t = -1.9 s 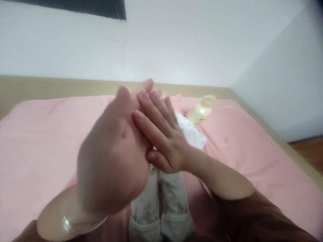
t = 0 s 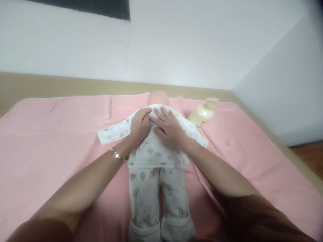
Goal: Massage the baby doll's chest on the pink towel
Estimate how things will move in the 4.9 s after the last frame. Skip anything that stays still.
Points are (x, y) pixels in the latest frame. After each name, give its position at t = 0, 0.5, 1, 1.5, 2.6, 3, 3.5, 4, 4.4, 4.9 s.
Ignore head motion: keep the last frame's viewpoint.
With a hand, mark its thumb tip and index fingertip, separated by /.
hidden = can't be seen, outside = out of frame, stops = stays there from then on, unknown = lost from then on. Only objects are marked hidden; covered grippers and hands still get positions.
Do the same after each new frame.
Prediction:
left hand: (147, 115)/(153, 111) (147, 115)/(153, 112) (147, 114)/(153, 112) (147, 115)/(153, 112) (147, 115)/(152, 111) (156, 119)/(154, 110) (155, 120)/(155, 113) (153, 115)/(153, 118) (154, 116)/(153, 115) (154, 116)/(155, 118)
right hand: (156, 128)/(149, 117) (150, 138)/(148, 123) (152, 133)/(149, 120) (159, 121)/(159, 111) (155, 125)/(148, 117) (161, 119)/(163, 109) (163, 116)/(164, 108) (158, 125)/(161, 115) (160, 121)/(161, 112) (160, 120)/(161, 112)

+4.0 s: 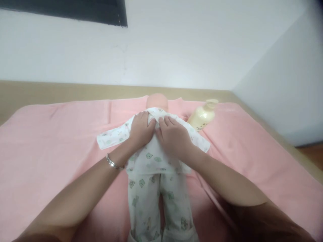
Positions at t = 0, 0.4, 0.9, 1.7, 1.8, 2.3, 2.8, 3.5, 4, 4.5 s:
left hand: (152, 119)/(153, 122) (153, 119)/(152, 118) (153, 119)/(154, 121) (155, 124)/(158, 118) (155, 125)/(158, 119) (152, 121)/(153, 118) (154, 126)/(157, 117) (152, 121)/(153, 115) (154, 123)/(156, 121) (158, 130)/(159, 127)
right hand: (157, 129)/(160, 118) (159, 125)/(160, 115) (159, 124)/(161, 115) (162, 120)/(161, 113) (162, 121)/(161, 118) (162, 125)/(161, 124) (161, 125)/(162, 118) (161, 123)/(162, 113) (159, 130)/(164, 128) (165, 120)/(166, 122)

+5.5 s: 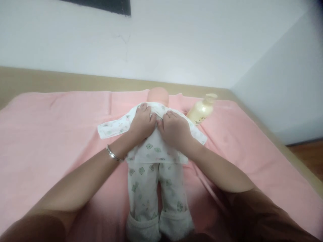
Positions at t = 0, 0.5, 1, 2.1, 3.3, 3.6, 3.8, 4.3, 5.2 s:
left hand: (153, 113)/(153, 112) (161, 124)/(162, 117) (153, 114)/(152, 107) (159, 121)/(157, 111) (155, 117)/(153, 109) (158, 123)/(161, 111) (150, 111)/(151, 105) (157, 118)/(156, 108) (151, 112)/(151, 106)
right hand: (159, 119)/(163, 124) (165, 111)/(164, 114) (159, 117)/(159, 107) (162, 114)/(162, 104) (162, 114)/(158, 105) (163, 118)/(160, 110) (155, 128)/(154, 116) (163, 116)/(162, 107) (159, 116)/(161, 104)

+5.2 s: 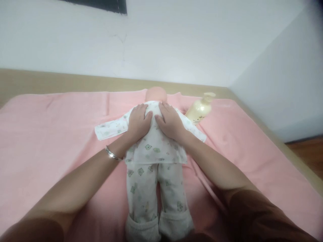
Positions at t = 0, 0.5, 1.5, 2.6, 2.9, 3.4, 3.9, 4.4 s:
left hand: (149, 112)/(148, 106) (156, 117)/(154, 109) (152, 112)/(152, 112) (150, 113)/(148, 107) (152, 118)/(153, 111) (149, 114)/(147, 107) stops
right hand: (157, 116)/(159, 104) (162, 113)/(163, 113) (158, 120)/(160, 109) (157, 120)/(160, 108) (158, 115)/(160, 107) (158, 118)/(161, 112) (161, 119)/(165, 122) (156, 118)/(153, 108)

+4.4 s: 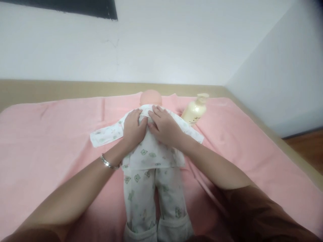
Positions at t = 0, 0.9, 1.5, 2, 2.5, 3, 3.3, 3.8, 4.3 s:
right hand: (151, 122)/(148, 112) (151, 124)/(141, 111) (149, 124)/(145, 113) (151, 123)/(145, 109) (149, 123)/(144, 113) (198, 82)/(196, 68) (184, 87)/(185, 89) (188, 82)/(187, 98) (190, 86)/(189, 100)

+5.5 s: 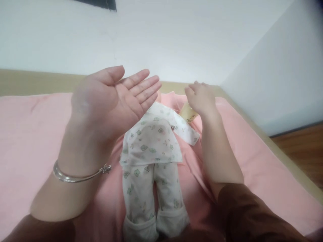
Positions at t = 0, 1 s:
left hand: (116, 69)/(139, 82) (115, 68)/(133, 68)

